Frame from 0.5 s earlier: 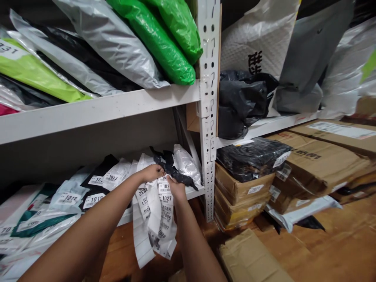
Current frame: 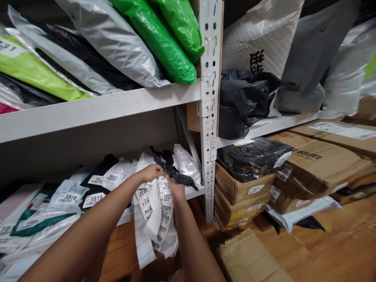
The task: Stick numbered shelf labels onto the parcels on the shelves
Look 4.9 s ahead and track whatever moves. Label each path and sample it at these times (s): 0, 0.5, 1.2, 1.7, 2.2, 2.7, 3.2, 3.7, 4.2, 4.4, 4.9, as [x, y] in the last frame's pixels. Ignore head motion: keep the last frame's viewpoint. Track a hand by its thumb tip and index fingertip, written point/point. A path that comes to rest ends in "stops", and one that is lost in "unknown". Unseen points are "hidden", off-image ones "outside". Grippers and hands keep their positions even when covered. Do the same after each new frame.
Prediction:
strip of numbered labels: [155, 217] [154, 218] [164, 217] [167, 219] [169, 218] [169, 211] [163, 212] [164, 213] [163, 211] [161, 210] [164, 211]
left hand: [167, 173]/[160, 177] [165, 174]/[162, 175] [161, 185]/[160, 175] [174, 185]/[170, 185] [168, 179]/[167, 180] [170, 173]/[171, 167] [162, 178]/[161, 183] [163, 181]/[162, 186] [168, 168]/[164, 183] [171, 164]/[168, 173] [175, 168]/[166, 173]

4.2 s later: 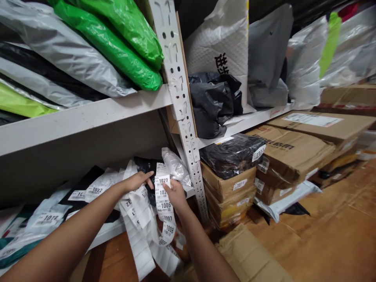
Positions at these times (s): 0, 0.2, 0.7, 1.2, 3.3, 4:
strip of numbered labels: [150, 220] [149, 219] [153, 220] [156, 222] [168, 211] [168, 281]
left hand: [154, 174]/[152, 190] [157, 170]/[155, 179] [162, 173]/[154, 180] [156, 178]/[152, 181] [170, 165]/[162, 170] [172, 254]/[174, 242]
right hand: [161, 182]/[160, 182] [160, 181]/[160, 180] [160, 179]/[162, 187] [162, 187]/[169, 197] [174, 182]/[173, 187] [176, 259]/[176, 254]

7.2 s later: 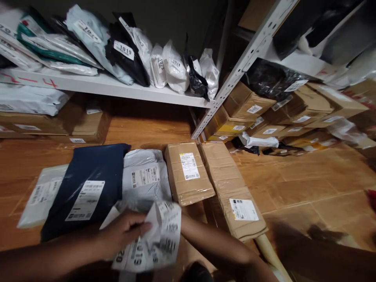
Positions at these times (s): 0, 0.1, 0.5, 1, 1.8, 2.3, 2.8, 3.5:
strip of numbered labels: [149, 240] [149, 243] [156, 252] [160, 259] [152, 267] [153, 269] [159, 275] [144, 267]
left hand: [154, 225]/[145, 242] [150, 213]/[147, 227] [161, 215]/[161, 219] [170, 212]/[169, 215] [173, 229]/[167, 233] [170, 219]/[163, 231] [172, 253]/[166, 256] [157, 246]/[151, 256]

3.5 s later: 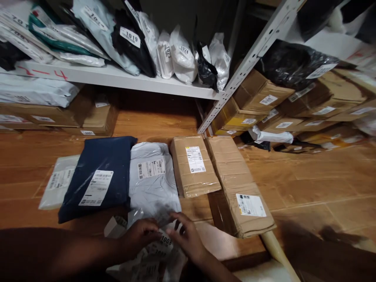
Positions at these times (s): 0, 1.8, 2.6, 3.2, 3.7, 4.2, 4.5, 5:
strip of numbered labels: [150, 253] hidden [83, 252] [77, 266] [67, 272] [61, 257] [58, 248] [65, 243]
right hand: [173, 220]/[173, 217] [155, 226]/[158, 231] [100, 210]/[104, 213] [100, 222]/[102, 222] [110, 206]/[116, 210] [94, 213]/[96, 216] [86, 217]/[91, 221] [74, 212]/[83, 212]

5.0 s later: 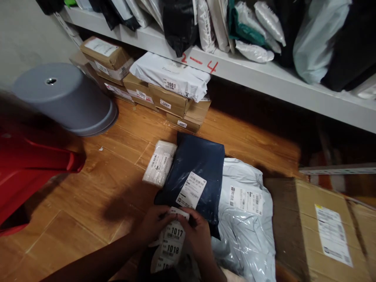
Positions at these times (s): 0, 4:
strip of numbered labels: [171, 241] [194, 172]
navy blue mailer bag: [195, 179] [230, 127]
light gray mailer bag: [246, 218] [217, 154]
left hand: [177, 213]/[177, 219] [208, 119]/[205, 124]
right hand: [180, 213]/[178, 210] [258, 141]/[248, 144]

